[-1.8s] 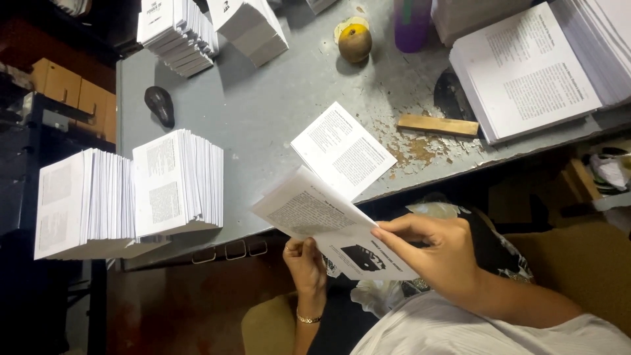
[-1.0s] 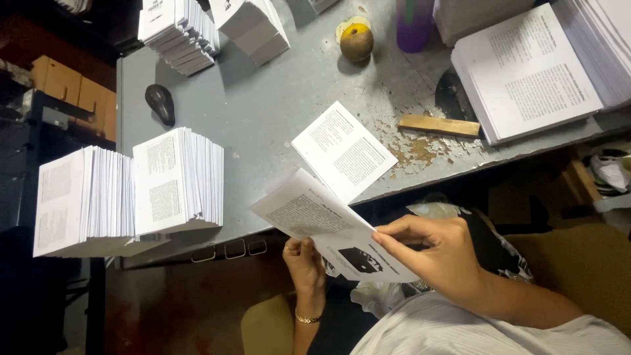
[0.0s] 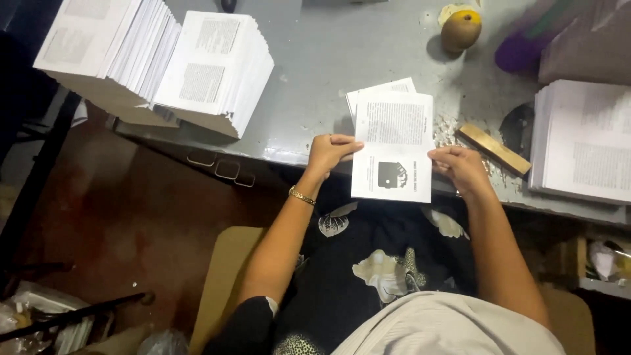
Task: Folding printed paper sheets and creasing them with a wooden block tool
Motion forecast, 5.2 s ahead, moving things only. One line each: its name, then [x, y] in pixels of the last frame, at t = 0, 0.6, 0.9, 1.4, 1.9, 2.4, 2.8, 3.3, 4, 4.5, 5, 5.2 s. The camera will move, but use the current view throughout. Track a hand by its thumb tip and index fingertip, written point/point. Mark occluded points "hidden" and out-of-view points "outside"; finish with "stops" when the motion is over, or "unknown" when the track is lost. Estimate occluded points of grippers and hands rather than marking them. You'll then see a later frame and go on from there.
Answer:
folded printed sheet with wallet picture: [393, 147] [391, 124] [392, 128] [390, 128] [390, 128] [390, 127] [390, 126] [391, 126] [391, 129] [391, 150] [382, 94] [358, 40]
folded printed text sheet: [380, 87] [380, 87] [380, 87] [380, 87] [380, 87] [380, 87] [380, 87] [380, 87] [380, 87] [380, 87] [397, 167] [396, 152]
wooden block: [494, 149] [494, 149] [494, 149] [494, 149] [493, 153] [454, 141] [462, 163] [456, 135] [462, 99] stops
left hand: [366, 144]/[356, 139] [359, 123]/[346, 111] [359, 128]/[361, 107] [415, 155]/[420, 138] [414, 158]/[420, 140] [411, 158]/[411, 117] [411, 157]/[413, 117] [413, 157]/[409, 113] [399, 144]/[402, 117] [342, 180]/[345, 185] [339, 133]/[335, 134] [317, 86]/[316, 86]
right hand: [429, 154]/[430, 150] [424, 132]/[429, 127] [423, 136]/[427, 131] [423, 138]/[427, 136] [463, 147]/[476, 131] [427, 149]/[419, 135] [439, 168]/[426, 157] [432, 125]/[425, 117] [414, 140]/[414, 128] [391, 203]/[390, 172] [396, 202]/[410, 164] [396, 203]/[398, 169]

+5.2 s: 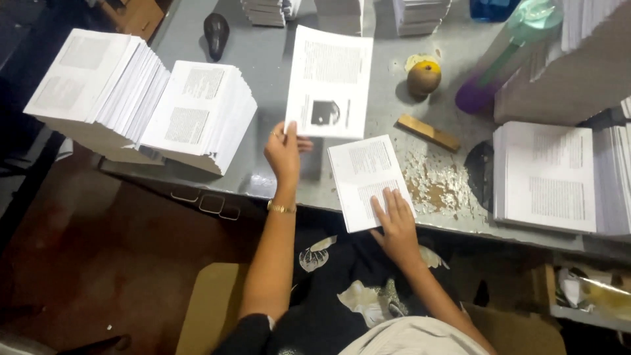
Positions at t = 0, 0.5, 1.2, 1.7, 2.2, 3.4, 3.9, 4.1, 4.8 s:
folded printed sheet with wallet picture: [329, 84] [337, 97] [333, 100] stops
folded printed text sheet: [371, 182] [372, 188] [539, 195] [540, 179] [543, 179] hidden hidden hidden [542, 180]
folded printed sheet with wallet picture: [187, 106] [187, 106] [187, 106] [187, 106] [187, 106] [187, 106] [207, 104] [207, 112] [340, 214]
left hand: [293, 124]/[293, 124] [311, 124]/[307, 122] [317, 156]/[321, 159] [319, 162]/[323, 160] [321, 162]/[326, 160] [203, 133]/[190, 125] [197, 133]/[193, 134] [199, 143]/[193, 135] [299, 197]/[300, 200]
right hand: [373, 231]/[372, 198] [386, 217]/[380, 204] [554, 251]/[568, 247] [548, 212]/[541, 201] [552, 214]/[546, 200] [423, 200]/[421, 187] [425, 202]/[422, 190] [425, 201]/[423, 190] [417, 216]/[423, 192]

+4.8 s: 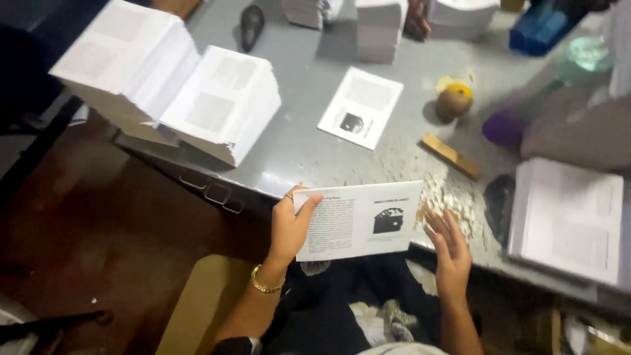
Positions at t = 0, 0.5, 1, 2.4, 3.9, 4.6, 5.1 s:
folded printed sheet with wallet picture: [357, 220] [381, 220] [365, 211] [369, 201] [371, 204] [371, 208] [369, 209]
left hand: [318, 196]/[318, 200] [334, 200]/[316, 173] [336, 200]/[319, 174] [337, 171]/[311, 163] [343, 220]/[341, 216] [354, 215]/[346, 212] [349, 218]/[340, 213]
right hand: [436, 235]/[445, 211] [426, 239]/[435, 226] [398, 262]/[399, 222] [404, 234]/[403, 215] [401, 237]/[402, 211] [398, 240]/[391, 218] [400, 244]/[389, 221]

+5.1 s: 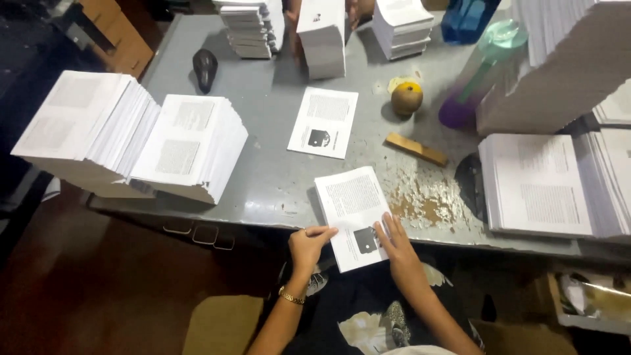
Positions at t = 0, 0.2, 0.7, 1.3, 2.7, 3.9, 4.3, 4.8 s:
folded printed sheet with wallet picture: [354, 218] [356, 219] [367, 224] [371, 236] [362, 245] [369, 195] [368, 188] [371, 184]
left hand: [337, 231]/[327, 228] [338, 231]/[326, 227] [342, 242]/[331, 236] [343, 249]/[338, 240] [338, 250]/[336, 254] [343, 204]/[335, 196] [341, 196]/[333, 188] [342, 192]/[334, 172]
right hand: [391, 245]/[375, 225] [394, 246]/[376, 225] [391, 235]/[397, 224] [413, 254]/[407, 241] [415, 269]/[417, 274] [402, 201]/[403, 197] [400, 195]/[404, 191] [401, 193]/[405, 190]

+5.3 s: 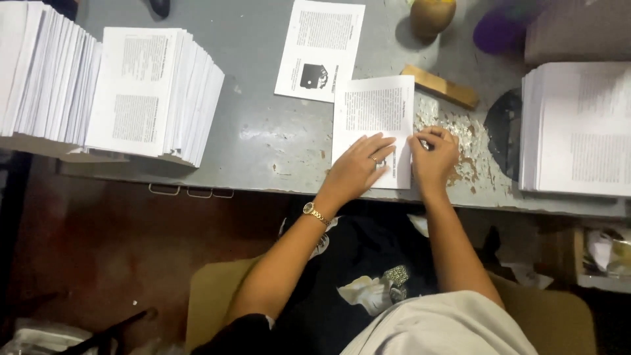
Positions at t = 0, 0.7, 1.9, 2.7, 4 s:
folded printed sheet with wallet picture: [373, 131] [371, 135] [371, 136] [352, 163] [316, 57]
wooden block: [440, 87] [439, 90] [449, 87] [472, 150] [475, 146]
left hand: [391, 167]/[398, 147] [395, 180]/[401, 159] [391, 184]/[390, 145] [383, 221]/[381, 167] [153, 144]/[141, 139]
right hand: [411, 141]/[416, 138] [415, 95]/[423, 70] [447, 88]/[425, 67] [453, 168]/[441, 147] [423, 165]/[447, 138]

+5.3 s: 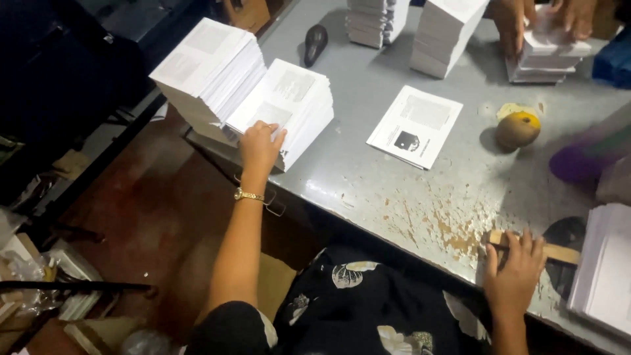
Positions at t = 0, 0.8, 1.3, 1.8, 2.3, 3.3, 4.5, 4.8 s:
folded printed sheet with wallet picture: [274, 101] [395, 254] [406, 220] [403, 221] [404, 222] [446, 225] [410, 224] [406, 227]
left hand: [284, 129]/[276, 126] [378, 212]/[371, 204] [397, 248]/[395, 212] [388, 251]/[395, 216] [391, 242]/[394, 214] [448, 250]/[449, 221] [387, 236]/[385, 226] [381, 242]/[378, 231]
right hand: [490, 247]/[507, 234] [460, 275]/[476, 244] [422, 280]/[436, 266] [419, 274]/[419, 249] [423, 274]/[421, 251] [456, 259]/[464, 271] [443, 249]/[439, 235] [441, 250]/[438, 236]

